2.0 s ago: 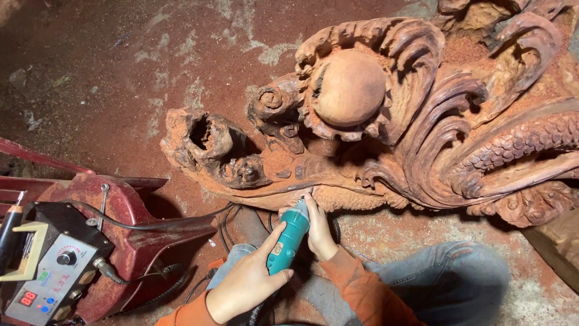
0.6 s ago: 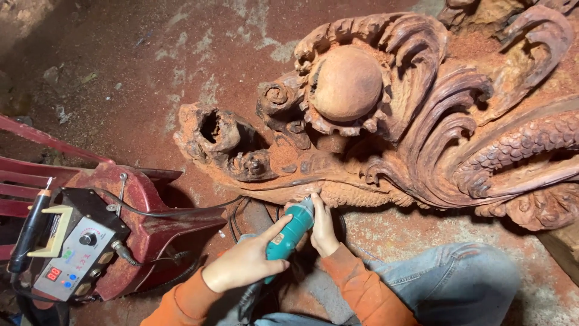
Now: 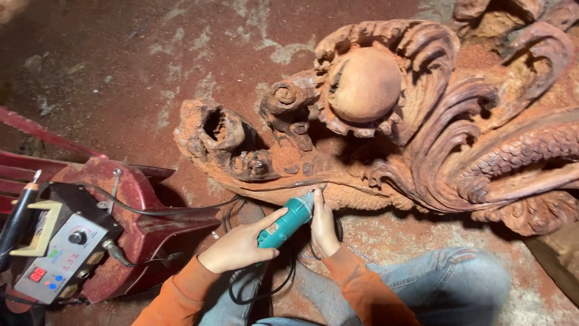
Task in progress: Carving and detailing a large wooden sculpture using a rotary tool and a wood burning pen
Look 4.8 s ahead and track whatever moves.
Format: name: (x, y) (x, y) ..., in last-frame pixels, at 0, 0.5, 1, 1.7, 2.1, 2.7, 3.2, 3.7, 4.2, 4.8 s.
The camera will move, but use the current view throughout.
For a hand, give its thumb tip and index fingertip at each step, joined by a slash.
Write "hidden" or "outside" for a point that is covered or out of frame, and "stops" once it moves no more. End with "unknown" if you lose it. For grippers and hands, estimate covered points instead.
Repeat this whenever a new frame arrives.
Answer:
teal rotary grinder: (286, 223) (281, 228) (284, 232) (284, 234) (285, 237) (287, 236) (288, 234) (287, 233) (282, 235) (282, 234)
left hand: (271, 255)/(283, 209) (263, 261)/(278, 215) (270, 265)/(280, 218) (269, 265)/(282, 218) (277, 272)/(283, 222) (279, 268)/(288, 218) (275, 267)/(286, 219) (275, 264)/(288, 216) (270, 267)/(282, 218) (270, 265)/(280, 218)
right hand: (320, 192)/(303, 196) (316, 198)/(301, 205) (318, 198)/(304, 210) (319, 199)/(296, 203) (314, 199)/(289, 207) (315, 200)/(296, 206) (318, 200)/(294, 207) (320, 202)/(304, 205) (313, 202)/(297, 211) (312, 200)/(300, 213)

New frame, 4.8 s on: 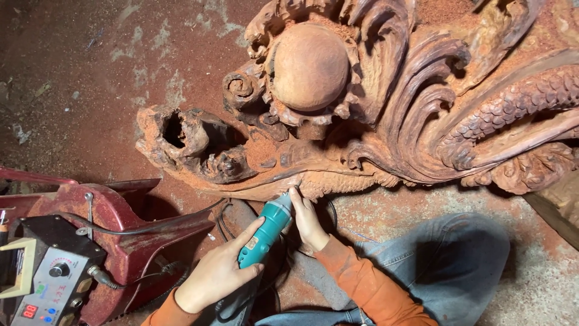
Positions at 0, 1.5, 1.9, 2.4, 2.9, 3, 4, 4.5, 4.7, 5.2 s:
teal rotary grinder: (266, 233) (270, 233) (272, 235) (275, 237) (276, 236) (271, 236) (259, 239) (298, 285) (301, 295) (358, 277)
left hand: (254, 270)/(259, 218) (264, 269)/(263, 217) (269, 271)/(264, 220) (273, 272)/(269, 219) (272, 275)/(271, 220) (263, 275)/(267, 219) (249, 282)/(254, 223) outside/(307, 306) outside/(316, 317) (287, 322)/(315, 298)
right hand: (295, 190)/(285, 205) (294, 187)/(277, 196) (292, 188)/(276, 195) (292, 190)/(273, 198) (295, 190)/(272, 203) (295, 191)/(271, 202) (288, 194)/(271, 203) (340, 199)/(315, 212) (349, 200)/(326, 219) (397, 219)/(386, 218)

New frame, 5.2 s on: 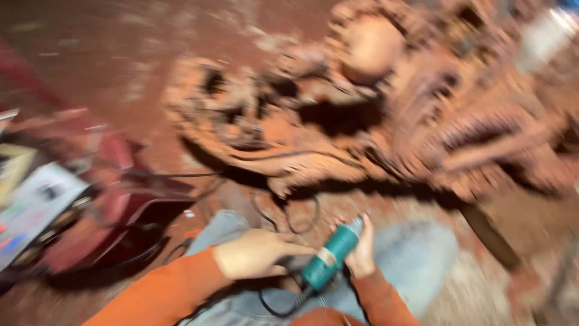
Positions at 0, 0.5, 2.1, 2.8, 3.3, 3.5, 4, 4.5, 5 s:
teal rotary grinder: (332, 255) (353, 213) (372, 201) (368, 203) stops
black pen-shaped carving handpiece: (5, 123) (5, 123) (33, 187) (41, 176) (36, 170) (48, 170) (28, 173) (128, 178) (283, 211)
left hand: (278, 273)/(310, 251) (273, 258)/(296, 231) (54, 205)/(31, 196) (55, 192)/(47, 184) (47, 188)/(38, 183) (63, 187)/(56, 183) (37, 193)/(30, 192) (121, 200)/(121, 180) (279, 241)/(278, 229)
right hand: (366, 216)/(356, 216) (388, 193)/(387, 187) (405, 189)/(405, 196) (388, 207)/(389, 204) (386, 218)/(393, 210) (385, 218)/(391, 209) (382, 216)/(388, 208) (373, 225)/(381, 215) (296, 207)/(282, 204)

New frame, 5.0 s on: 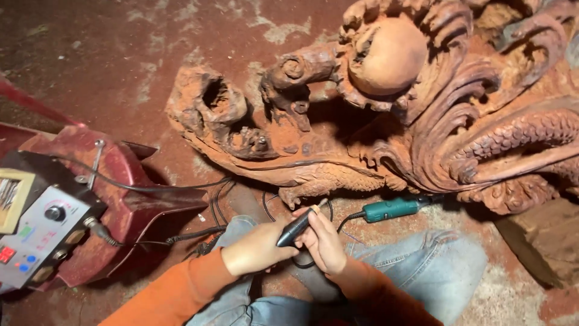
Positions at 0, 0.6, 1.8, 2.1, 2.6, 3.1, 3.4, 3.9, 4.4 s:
black pen-shaped carving handpiece: (295, 228) (284, 214) (287, 202) (281, 207) (287, 210) (291, 211) (291, 212) (287, 214) (287, 214)
left hand: (293, 253)/(292, 240) (291, 219)/(299, 210) (293, 205)/(300, 200) (286, 210)/(292, 207) (290, 208)/(297, 204) (291, 215)/(297, 208) (292, 213)/(299, 207) (288, 217)/(296, 212) (288, 217)/(297, 211)
right hand: (311, 216)/(296, 213) (307, 192)/(295, 195) (312, 181)/(305, 187) (306, 182)/(299, 188) (312, 188)/(303, 192) (317, 184)/(299, 188) (318, 185)/(300, 189) (313, 186)/(298, 191) (311, 185)/(299, 191)

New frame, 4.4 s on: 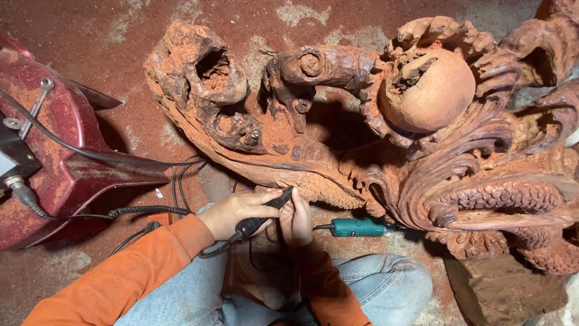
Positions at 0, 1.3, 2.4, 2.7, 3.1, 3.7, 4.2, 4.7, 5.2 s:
black pen-shaped carving handpiece: (265, 213) (262, 176) (262, 171) (259, 171) (256, 177) (260, 182) (257, 191) (269, 208) (271, 214)
left hand: (268, 218)/(279, 214) (268, 187)/(276, 180) (273, 185)/(280, 176) (270, 183)/(277, 175) (267, 189)/(273, 180) (271, 194)/(275, 184) (262, 201)/(266, 193) (270, 213)/(277, 212) (277, 223)/(284, 219)
right hand: (297, 187)/(282, 190) (297, 180)/(284, 177) (301, 176)/(286, 181) (297, 177)/(282, 182) (294, 182)/(280, 182) (299, 180)/(287, 186) (294, 179)/(289, 196) (301, 187)/(283, 187) (299, 186)/(284, 189)

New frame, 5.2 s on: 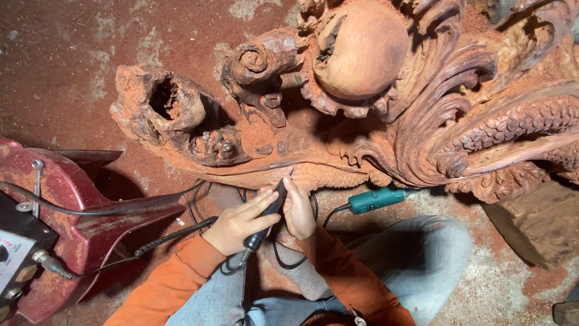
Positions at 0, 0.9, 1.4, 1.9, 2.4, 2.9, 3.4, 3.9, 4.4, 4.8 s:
left hand: (271, 223)/(278, 217) (273, 223)/(279, 215) (276, 222)/(281, 213) (279, 223)/(282, 213) (279, 225)/(282, 214) (278, 222)/(283, 214) (276, 221)/(283, 214) (265, 220)/(272, 218) (266, 216)/(274, 214) (256, 234)/(272, 225)

